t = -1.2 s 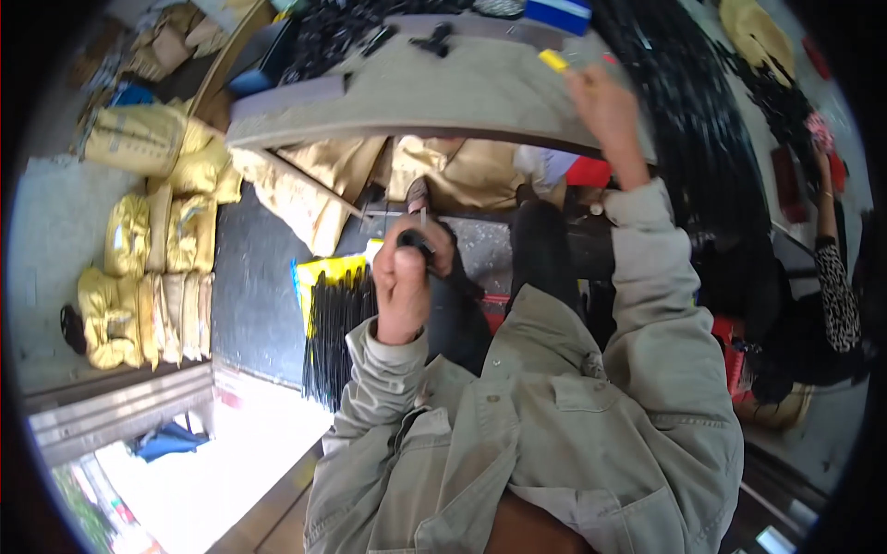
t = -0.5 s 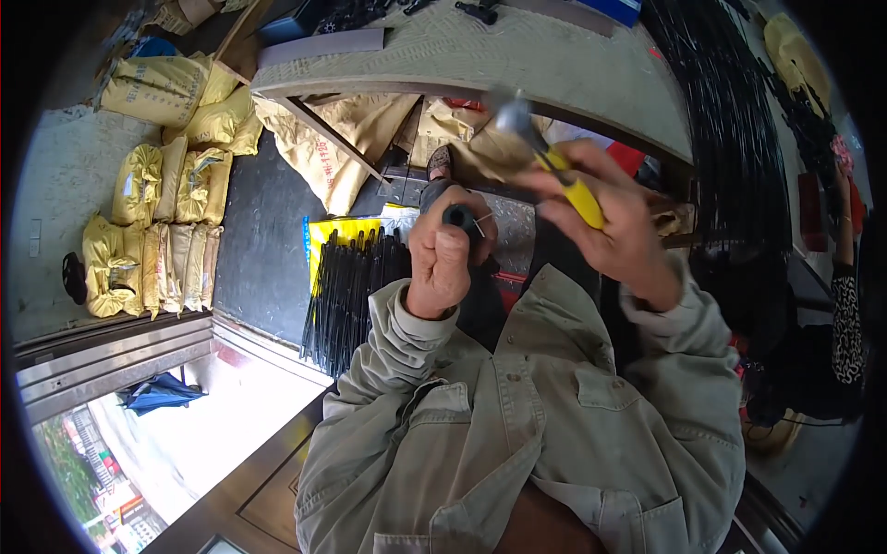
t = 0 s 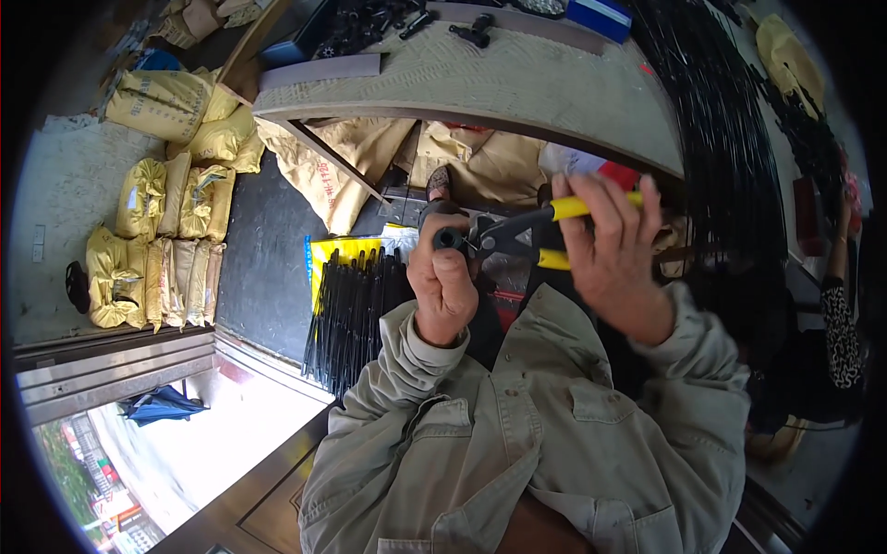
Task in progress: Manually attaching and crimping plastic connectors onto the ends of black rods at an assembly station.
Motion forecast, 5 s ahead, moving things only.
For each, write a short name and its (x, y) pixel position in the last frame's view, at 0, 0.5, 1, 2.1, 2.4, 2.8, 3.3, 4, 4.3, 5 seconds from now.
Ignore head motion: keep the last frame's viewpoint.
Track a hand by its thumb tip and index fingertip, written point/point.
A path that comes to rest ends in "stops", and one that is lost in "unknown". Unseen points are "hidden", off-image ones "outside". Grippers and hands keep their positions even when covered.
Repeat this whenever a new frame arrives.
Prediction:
yellow-handled pliers: (534, 233) (560, 308) (554, 304) (518, 251) (558, 112) outside outside outside outside (520, 186)
black rod with plastic connector: (448, 241) (474, 303) (472, 293) (458, 240) (434, 238) (430, 244) (420, 225) (425, 226) (427, 234) (475, 255)
left hand: (439, 247)/(470, 228) (503, 340)/(513, 268) (497, 346)/(520, 273) (464, 254)/(473, 209) (422, 241)/(450, 213) (421, 239)/(452, 224) (409, 226)/(444, 212) (414, 226)/(448, 214) (415, 237)/(449, 219) (465, 264)/(497, 223)
right hand: (570, 212)/(561, 197) (618, 358)/(589, 328) (614, 341)/(586, 293) (540, 265)/(537, 244) (540, 155)/(536, 152) (544, 9)/(551, 3) (537, 14)/(543, 8) (536, 9)/(539, 5) (539, 1)/outside (513, 221)/(522, 206)

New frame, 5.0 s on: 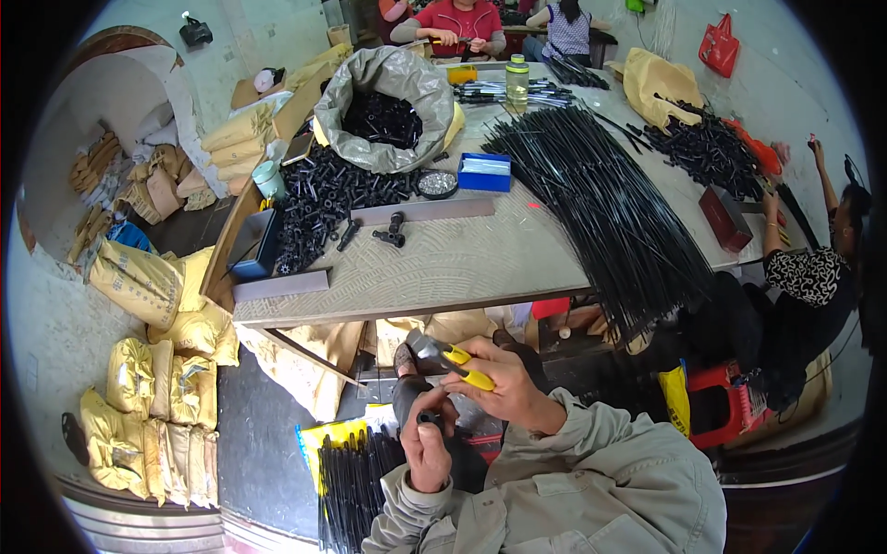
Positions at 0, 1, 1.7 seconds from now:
yellow-handled pliers: (448, 360) (506, 362) (466, 363)
left hand: (422, 427)/(441, 391) (443, 431)/(456, 408) (441, 433)/(450, 407)
right hand: (451, 386)/(453, 374) (459, 418)/(461, 408) (450, 409)/(453, 402)

